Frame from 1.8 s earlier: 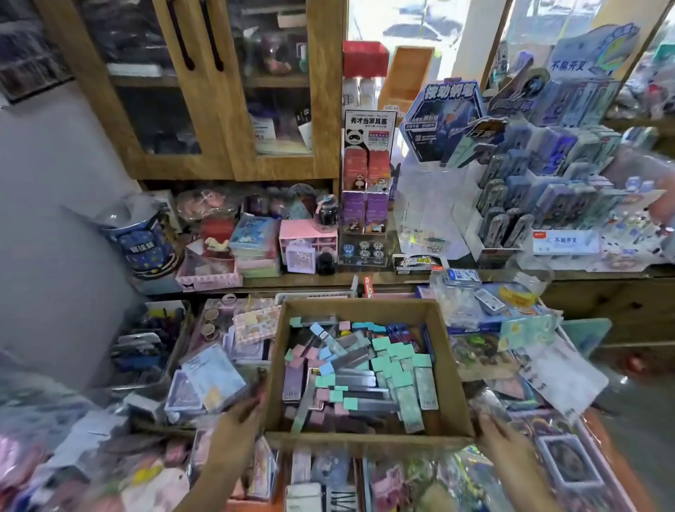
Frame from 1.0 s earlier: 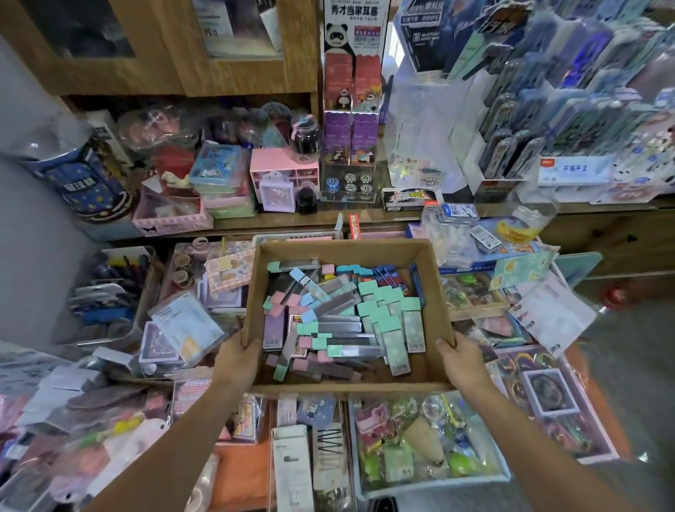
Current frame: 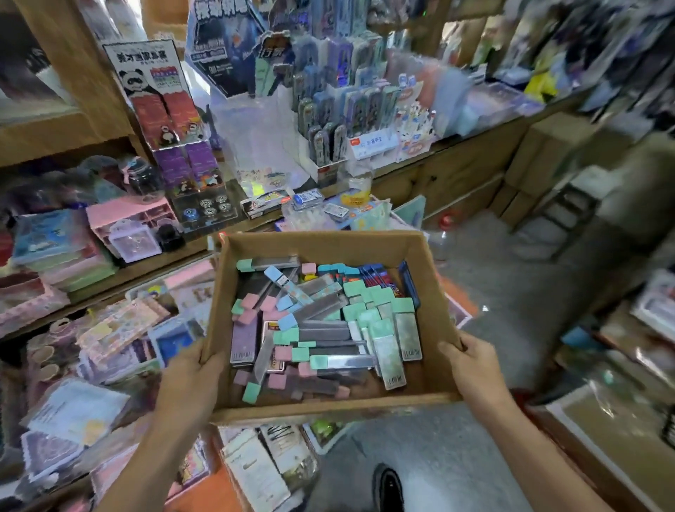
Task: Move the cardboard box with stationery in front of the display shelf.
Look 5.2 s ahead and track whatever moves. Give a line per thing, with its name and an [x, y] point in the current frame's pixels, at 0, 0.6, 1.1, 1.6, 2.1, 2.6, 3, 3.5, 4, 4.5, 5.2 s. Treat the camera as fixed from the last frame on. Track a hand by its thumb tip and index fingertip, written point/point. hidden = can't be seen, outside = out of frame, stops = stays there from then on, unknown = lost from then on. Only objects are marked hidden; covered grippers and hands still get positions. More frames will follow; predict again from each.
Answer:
cardboard box of stationery: [332, 325] [552, 332] [642, 283] [650, 206] [646, 170] [639, 132] [640, 112] [645, 97] [629, 93] [614, 96] [592, 110]
slim case with blue cap: [310, 311] [517, 313] [610, 268] [625, 197] [626, 163] [622, 128] [627, 109] [633, 94] [617, 92] [603, 98] [582, 112]
left hand: [223, 352]/[233, 357] [439, 334]/[450, 345] [538, 268]/[554, 272] [576, 186]/[592, 182] [581, 155]/[580, 157] [585, 119]/[587, 119] [595, 102]/[603, 99] [609, 90]/[617, 85] [599, 92]/[600, 88] [607, 100]/[610, 95] [586, 118]/[582, 116]
right hand: [442, 346]/[432, 347] [667, 380]/[658, 377] outside outside outside outside outside outside [672, 96]/[667, 99] [637, 95]/[637, 97] [618, 103]/[614, 104]

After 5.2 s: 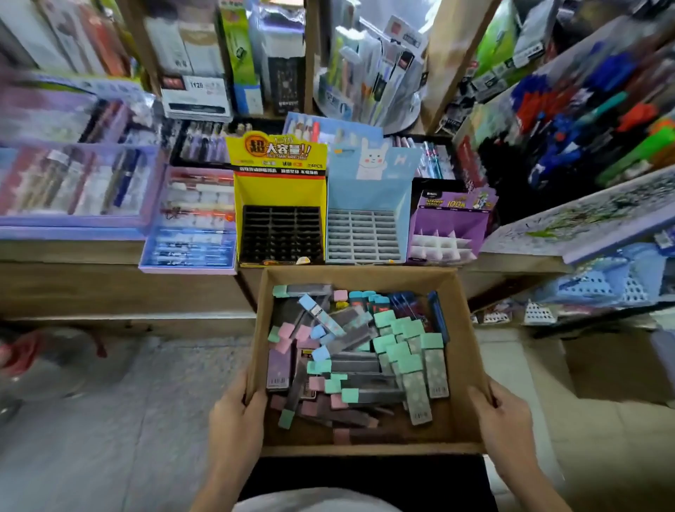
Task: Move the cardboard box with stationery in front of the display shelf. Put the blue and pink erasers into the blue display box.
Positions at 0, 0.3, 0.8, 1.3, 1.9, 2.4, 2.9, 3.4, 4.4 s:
cardboard box of stationery: [364, 359] [361, 352] [375, 352] [377, 354] [372, 361] [374, 349] stops
slim case with blue cap: [343, 343] [340, 339] [349, 335] [347, 336] [348, 337] [349, 339] [349, 339] [350, 337] [363, 320]
left hand: [262, 385]/[269, 371] [263, 385]/[272, 363] [279, 377]/[281, 349] [281, 372]/[292, 362] [279, 354]/[291, 348] [309, 343]/[310, 318] [339, 366]/[342, 343] [335, 361]/[342, 344] [341, 328]/[346, 320]
right hand: [472, 388]/[464, 379] [458, 376]/[457, 365] [460, 375]/[464, 362] [456, 357]/[456, 372] [458, 356]/[469, 381] [457, 336]/[454, 322] [363, 394]/[351, 344] [357, 369]/[349, 310] [350, 339]/[344, 313]

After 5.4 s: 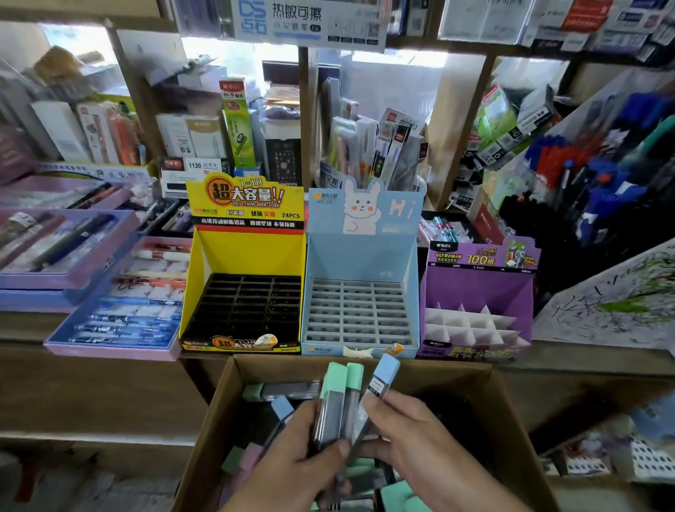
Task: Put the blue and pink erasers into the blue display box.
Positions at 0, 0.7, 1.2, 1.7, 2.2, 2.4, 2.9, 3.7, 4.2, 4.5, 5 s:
slim case with blue cap: hidden [384, 394] [364, 312] [338, 252] [323, 262] stops
slim case with green cap: hidden [292, 359] [273, 351] [264, 345] [268, 345] [268, 345] [283, 348] [316, 331] [366, 260] [361, 262] [351, 263]
slim case with green cap: hidden [279, 360] [260, 352] [250, 347] [252, 346] [254, 346] [266, 350] stops
slim case with green cap: hidden [263, 361] [243, 357] [233, 356] [237, 357] [240, 356] [250, 361] [247, 365] [239, 366] stops
slim case with green cap: hidden hidden hidden [232, 344] [236, 343] [238, 343] [250, 346] [249, 351] [238, 351] stops

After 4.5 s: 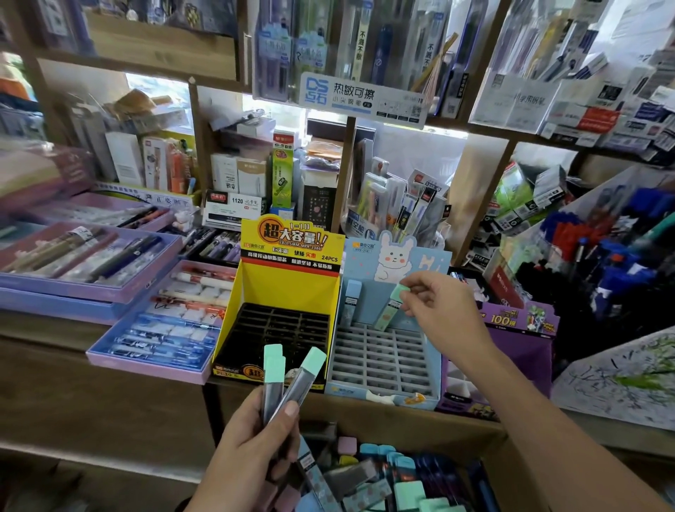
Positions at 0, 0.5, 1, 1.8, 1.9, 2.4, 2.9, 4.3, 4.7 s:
slim case with green cap: [299, 384] [302, 384] [304, 385] [350, 423] [346, 423] [406, 340] [402, 309] stops
slim case with green cap: [273, 395] [275, 394] [276, 395] [312, 417] [311, 414] [301, 397] [297, 394] [308, 439] [319, 435]
slim case with green cap: [271, 380] [273, 380] [274, 381] [308, 399] [306, 396] [291, 384] [283, 382] [285, 431] [294, 430]
left hand: [297, 404]/[303, 404] [298, 405]/[306, 394] [301, 406]/[307, 400] [341, 443]/[325, 430] [336, 434]/[322, 429] [305, 407]/[316, 402] [298, 405]/[308, 393] [309, 440]/[319, 443] [328, 445]/[333, 442]
right hand: [406, 293]/[400, 287] [393, 291]/[389, 289] [397, 298]/[392, 283] [365, 390]/[366, 388] [371, 385]/[370, 374] [424, 328]/[423, 318] [414, 293]/[409, 282] [412, 314]/[402, 286] [347, 376]/[344, 389]

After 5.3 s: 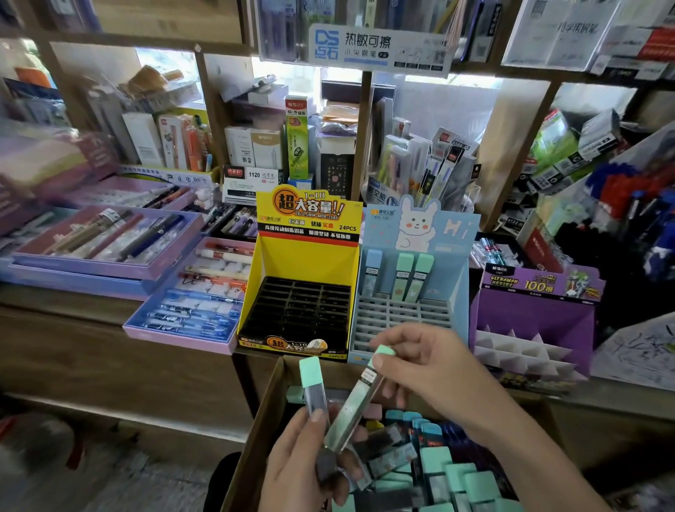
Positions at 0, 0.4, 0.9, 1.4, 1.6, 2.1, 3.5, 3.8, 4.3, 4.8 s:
slim case with green cap: [358, 399] [407, 329] [421, 282] [406, 285] stops
slim case with green cap: [316, 402] [316, 413] [320, 403] [321, 402] [321, 404] [339, 409] hidden hidden hidden [419, 288]
left hand: [327, 409]/[353, 410] [326, 409]/[347, 415] [335, 414]/[356, 417] [340, 418]/[358, 427] [335, 417]/[354, 424] [334, 414]/[364, 414] unknown
right hand: [373, 358]/[372, 350] [424, 308]/[426, 302] [438, 266]/[435, 252] [414, 268]/[412, 259] [415, 268]/[410, 261] [390, 337]/[386, 341] unknown

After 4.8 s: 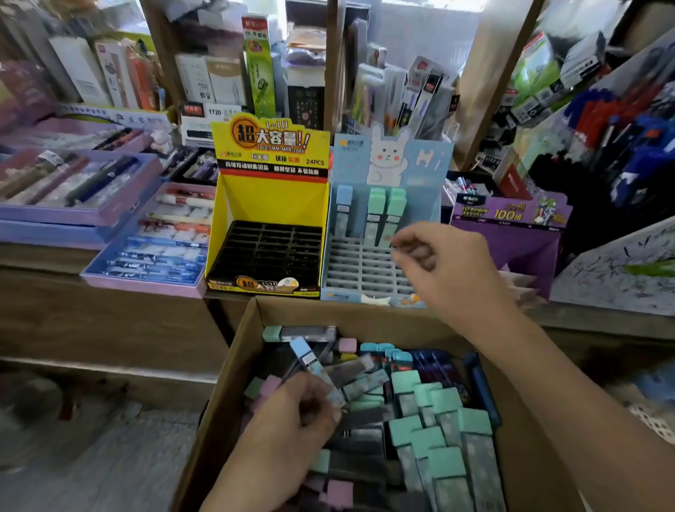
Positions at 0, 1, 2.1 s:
slim case with pink cap: [367, 497] [367, 497] [372, 461]
left hand: [337, 408]/[337, 397] [308, 475]/[317, 413] [309, 455]/[320, 415]
right hand: [402, 253]/[393, 244] outside/[346, 436] [351, 471]/[350, 454]

